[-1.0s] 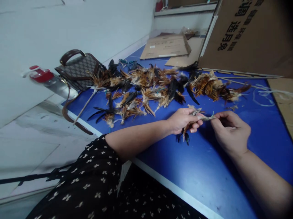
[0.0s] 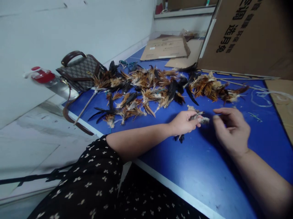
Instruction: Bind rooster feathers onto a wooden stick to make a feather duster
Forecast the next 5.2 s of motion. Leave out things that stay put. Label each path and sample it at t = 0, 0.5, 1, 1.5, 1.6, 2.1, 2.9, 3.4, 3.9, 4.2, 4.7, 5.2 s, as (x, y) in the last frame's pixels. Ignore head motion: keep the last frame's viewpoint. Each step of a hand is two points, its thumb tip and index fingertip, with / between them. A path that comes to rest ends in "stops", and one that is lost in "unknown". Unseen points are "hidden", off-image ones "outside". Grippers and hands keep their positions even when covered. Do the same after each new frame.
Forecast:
small bundle of dark and brown feathers: (191, 121) (195, 122) (196, 121) (197, 119) (197, 119) (194, 118) (194, 118) (195, 119) stops
left hand: (203, 119)/(201, 120) (207, 120)/(203, 120) (204, 120)/(201, 120) (200, 119)/(201, 119) (199, 120)/(201, 119) (198, 120)/(199, 120) (199, 119)/(197, 120) (197, 120)/(198, 121) (198, 120)/(199, 122) (198, 122)/(198, 124) (198, 120)/(197, 123) (198, 123)/(197, 125)
right hand: (213, 117)/(214, 111) (207, 117)/(206, 117) (207, 118)/(206, 119) (208, 116)/(207, 115) (208, 115)/(207, 115) (205, 118)/(207, 119) (207, 117)/(209, 119) (207, 117)/(209, 116) (203, 118)/(205, 118) (202, 120)/(205, 121) (207, 117)/(212, 117) (211, 116)/(215, 115)

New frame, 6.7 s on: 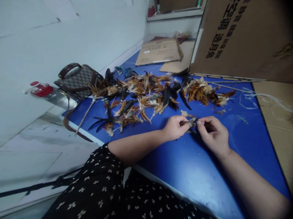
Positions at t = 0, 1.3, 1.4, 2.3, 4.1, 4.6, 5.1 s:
thin tan rubber band: hidden (194, 121) (194, 121) (199, 120) (198, 122) (207, 120) (217, 117)
left hand: (192, 124)/(188, 126) (188, 123)/(187, 125) (186, 123)/(186, 126) (189, 126)/(189, 128) (189, 126)/(191, 126) (189, 125)/(190, 127) (193, 118)/(189, 123)

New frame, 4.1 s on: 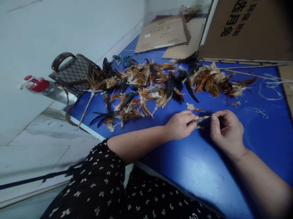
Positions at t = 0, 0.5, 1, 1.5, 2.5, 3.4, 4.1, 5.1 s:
small bundle of dark and brown feathers: (195, 120) (195, 120) (194, 119) (195, 118) (195, 119) (193, 136) (194, 144) (197, 140)
thin tan rubber band: (207, 117) (219, 114) (231, 111) stops
brown and black feather tuft: hidden hidden hidden hidden hidden (158, 101) (160, 98) (181, 89)
left hand: (196, 121)/(198, 122) (197, 120)/(197, 122) (203, 112)/(197, 118) (203, 113)/(197, 117) (205, 125)/(206, 118) (213, 125)/(204, 133) (207, 130)/(207, 134) (211, 133)/(207, 139)

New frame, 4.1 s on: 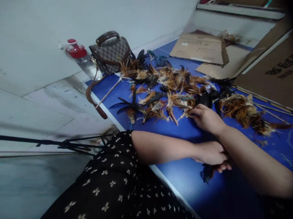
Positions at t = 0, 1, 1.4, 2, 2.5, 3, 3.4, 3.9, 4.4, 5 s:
small bundle of dark and brown feathers: (212, 167) (218, 165) (218, 165) (223, 167) (224, 169) (225, 140) (222, 142) (219, 141) (224, 142) (213, 117)
brown and black feather tuft: (189, 109) (211, 109) (214, 110) (242, 124) (240, 125) stops
left hand: (230, 159)/(231, 164) (238, 165)/(233, 169) (237, 163)/(233, 167) (237, 169)/(234, 173) (240, 171)/(236, 176) (235, 136)/(231, 137) (235, 139)/(230, 139) (228, 133)/(224, 135) (235, 138)/(229, 142) (219, 114)/(220, 118)
right hand: (192, 115)/(188, 115) (226, 112)/(226, 113) (222, 113)/(221, 112) (253, 128)/(252, 126) (224, 128)/(225, 131) (231, 141)/(229, 141) (227, 142)/(225, 142) (230, 143)/(230, 142) (230, 141)/(227, 143) (235, 144)/(234, 140)

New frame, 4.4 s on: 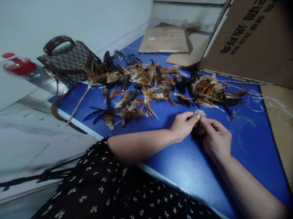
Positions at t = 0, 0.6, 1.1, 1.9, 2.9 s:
small bundle of dark and brown feathers: (198, 121) (184, 101) (188, 104) (199, 120) (192, 132)
left hand: (204, 115)/(202, 119) (188, 97)/(190, 100) (191, 102)/(193, 105) (200, 119)/(201, 121) (207, 125)/(200, 129)
right hand: (202, 119)/(201, 120) (208, 120)/(208, 116) (207, 122)/(205, 123) (204, 121)/(203, 125) (204, 123)/(203, 125)

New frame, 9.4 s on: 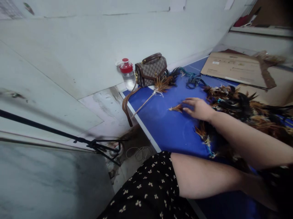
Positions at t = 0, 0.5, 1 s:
small bundle of dark and brown feathers: hidden (269, 191) outside
small orange feather with white base: (176, 108) (237, 107) outside
right hand: (185, 108)/(183, 103) (235, 108)/(236, 111) outside

